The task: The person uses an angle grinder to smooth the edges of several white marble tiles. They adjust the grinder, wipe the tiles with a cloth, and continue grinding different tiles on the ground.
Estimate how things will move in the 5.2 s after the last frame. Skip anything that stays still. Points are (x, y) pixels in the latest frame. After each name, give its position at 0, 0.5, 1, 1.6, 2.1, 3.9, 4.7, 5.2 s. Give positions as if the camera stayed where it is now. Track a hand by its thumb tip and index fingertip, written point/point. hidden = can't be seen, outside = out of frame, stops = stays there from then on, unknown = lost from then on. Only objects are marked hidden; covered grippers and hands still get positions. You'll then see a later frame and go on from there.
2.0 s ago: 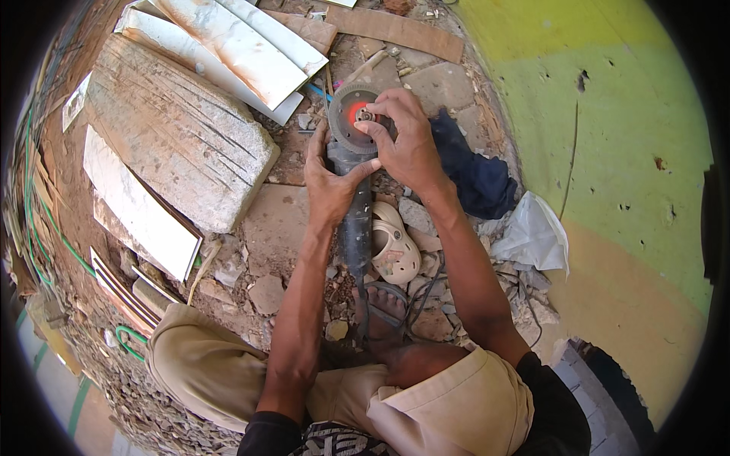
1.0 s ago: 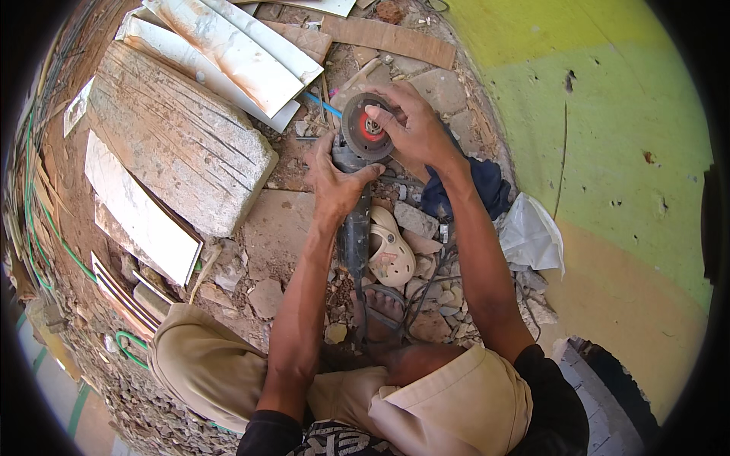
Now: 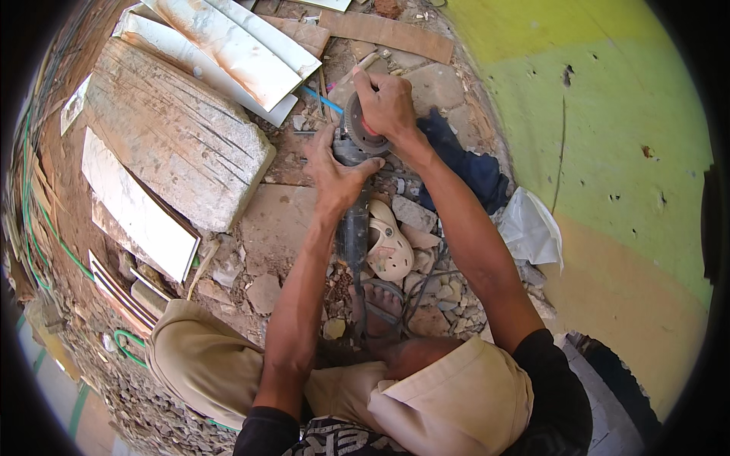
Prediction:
dark grey angle grinder: (356, 182) (357, 178) (352, 179) (355, 192) (360, 179) (358, 180) (386, 156) (356, 164)
dark blue cloth: (468, 169) (468, 169) (463, 165) (367, 150) (391, 111) (387, 145) (408, 127) (398, 122)
left hand: (378, 165)/(333, 126) (379, 166)/(336, 125) (377, 168)/(336, 125) (377, 157)/(347, 123) (386, 167)/(346, 123) (381, 173)/(351, 129) (388, 169)/(360, 128) (380, 164)/(347, 124)
right hand: (357, 71)/(364, 93) (395, 78)/(405, 85) (477, 140)/(479, 138) (346, 116)/(356, 99) (379, 65)/(380, 42) (382, 94)/(393, 105) (413, 97)/(412, 102) (419, 70)/(426, 83)

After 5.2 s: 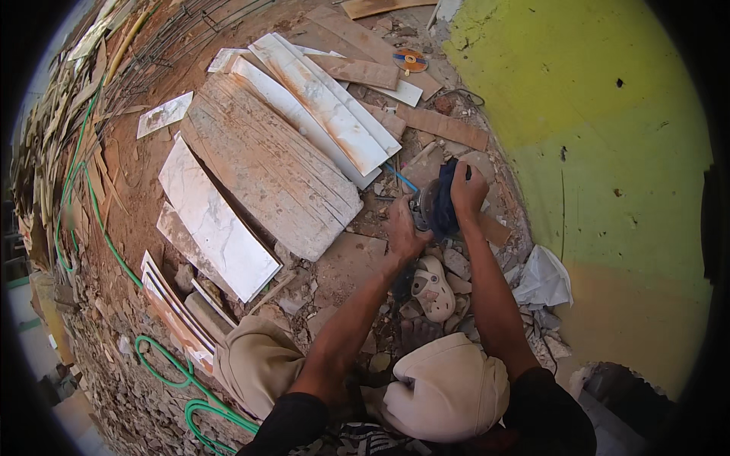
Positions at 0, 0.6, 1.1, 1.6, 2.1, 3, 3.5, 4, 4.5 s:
dark grey angle grinder: (415, 228) (409, 239) (397, 232) (401, 244) stops
dark blue cloth: (445, 199) (491, 255) stops
black power plug with cord: hidden hidden (483, 323) (476, 322) (575, 453) hidden hidden hidden hidden
left hand: (430, 231)/(409, 198) (413, 256)/(389, 234) (398, 249)/(372, 229) (379, 334)/(354, 319) outside unknown
right hand: (465, 161)/(467, 171) (457, 259)/(467, 251) (486, 330)/(489, 320) (473, 320)/(467, 323) unknown

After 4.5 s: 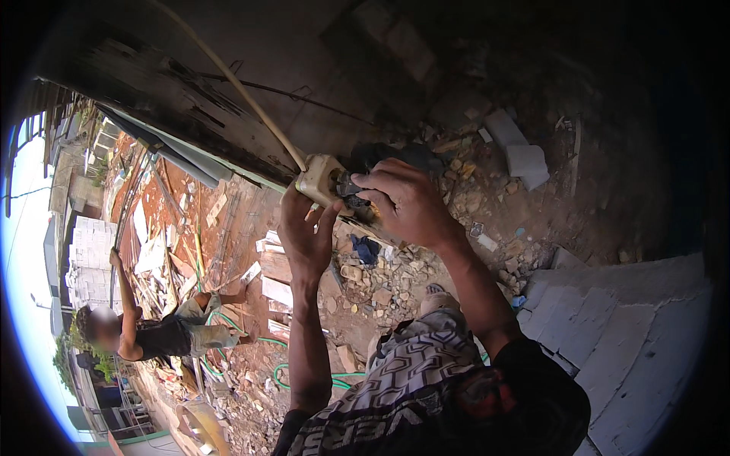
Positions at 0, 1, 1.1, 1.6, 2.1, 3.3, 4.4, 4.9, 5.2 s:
black power plug with cord: (347, 184) (349, 181) (353, 184) (368, 170) (382, 154) hidden hidden hidden hidden
left hand: (339, 204)/(305, 176) (348, 205)/(316, 175) (355, 204)/(317, 172) (361, 191)/(327, 167) (365, 188)/(335, 163) (301, 391)/(307, 391) (299, 315)/(304, 317) (293, 304)/(298, 309) (288, 307)/(295, 310)
right hand: (367, 191)/(359, 176) (372, 185)/(352, 176) (373, 182)/(353, 174) (373, 169)/(364, 160) (388, 157)/(383, 149) (317, 352)/(322, 351) (303, 292)/(305, 291) (302, 294)/(299, 284) (301, 298)/(301, 286)

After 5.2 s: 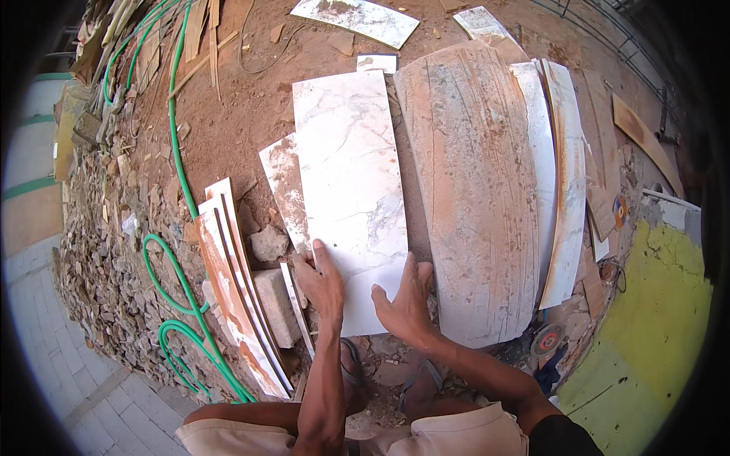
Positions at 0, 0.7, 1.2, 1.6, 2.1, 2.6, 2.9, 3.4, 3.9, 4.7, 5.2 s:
dark blue cloth: (550, 370) (550, 370) (550, 370) (550, 370) (542, 380) (565, 397) (495, 302) (491, 216) (460, 53) (473, 243) outside
large white marble tile: (351, 194) (352, 173) (469, 199) (477, 205) (472, 198) stops
left hand: (312, 241)/(316, 253) (291, 254)/(312, 257) (434, 253)/(436, 261) (468, 258)/(446, 231) (421, 139)/(396, 109) (420, 193)/(392, 165) (414, 213)/(394, 191) (400, 200)/(383, 185) (361, 204)/(344, 189) (332, 198)/(321, 182) (321, 204)/(310, 187)
right hand: (375, 290)/(413, 254) (411, 269)/(428, 241) (517, 254)/(527, 241) (517, 261)/(537, 247) (551, 378)/(556, 378) (574, 422)/(578, 411) (466, 330)/(494, 303) (444, 233)/(469, 194) (418, 39)/(435, 20) (441, 247)/(454, 209) outside

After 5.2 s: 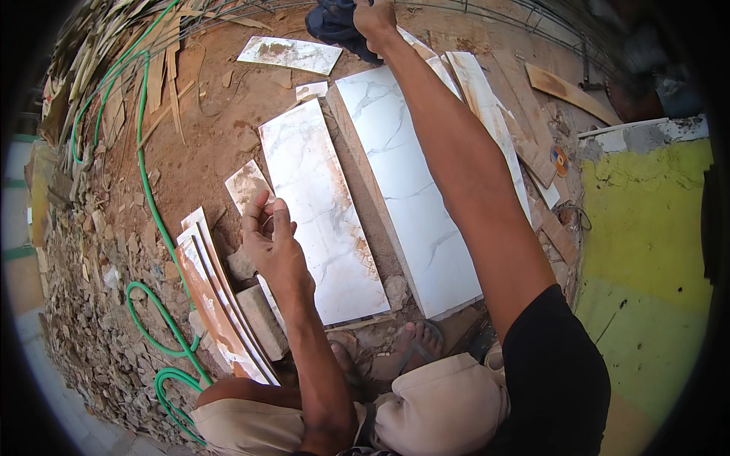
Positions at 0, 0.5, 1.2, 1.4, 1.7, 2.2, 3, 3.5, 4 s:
dark blue cloth: (342, 23) (445, 221) (424, 129) (460, 215) (454, 300) (388, 146) (469, 195) (419, 161) (480, 334)
left hand: (277, 203)/(266, 195) (380, 214)/(343, 188) (390, 222)/(344, 202) (393, 219)/(344, 200) (365, 205)/(324, 198) (307, 196)/(281, 193) (285, 188)/(268, 187) (271, 191)/(256, 187) (275, 184)/(262, 178)
right hand: (349, 1)/outside (412, 238)/(410, 207) (407, 144)/(409, 118) (441, 243)/(443, 214) (459, 314)/(461, 290) (349, 162)/(346, 133) (473, 208)/(481, 184) (403, 168)/(400, 139) (490, 329)/(496, 308)

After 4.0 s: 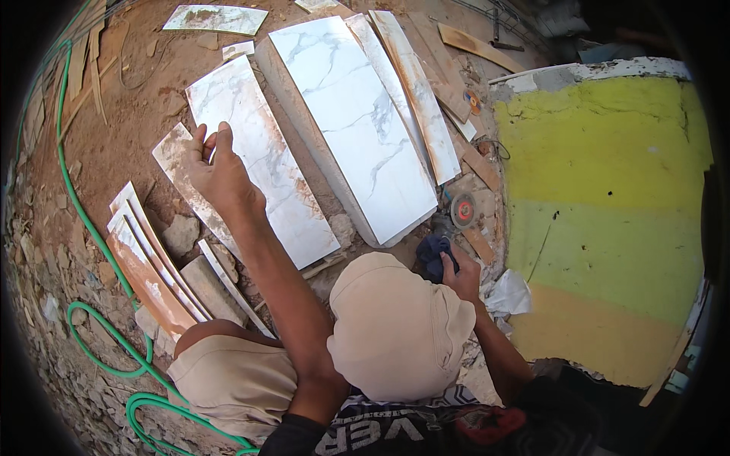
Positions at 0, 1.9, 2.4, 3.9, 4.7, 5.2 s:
dark grey angle grinder: (449, 226) (449, 226) (442, 238) (430, 105) (379, 67) (334, 49)
dark blue cloth: (435, 256) (239, 231) stops
large white marble tile: (351, 125) (328, 128) (321, 124) stops
left hand: (223, 123)/(205, 124) (333, 157)/(301, 142) (332, 151)/(295, 138) (435, 185)/(408, 169) (369, 147)/(369, 156) (337, 146)/(314, 145)
right hand: (444, 249)/(445, 228) (364, 234)/(402, 174) (422, 253)/(447, 246) (422, 146)/(413, 124) (353, 101)/(359, 94) (319, 82)/(330, 72)

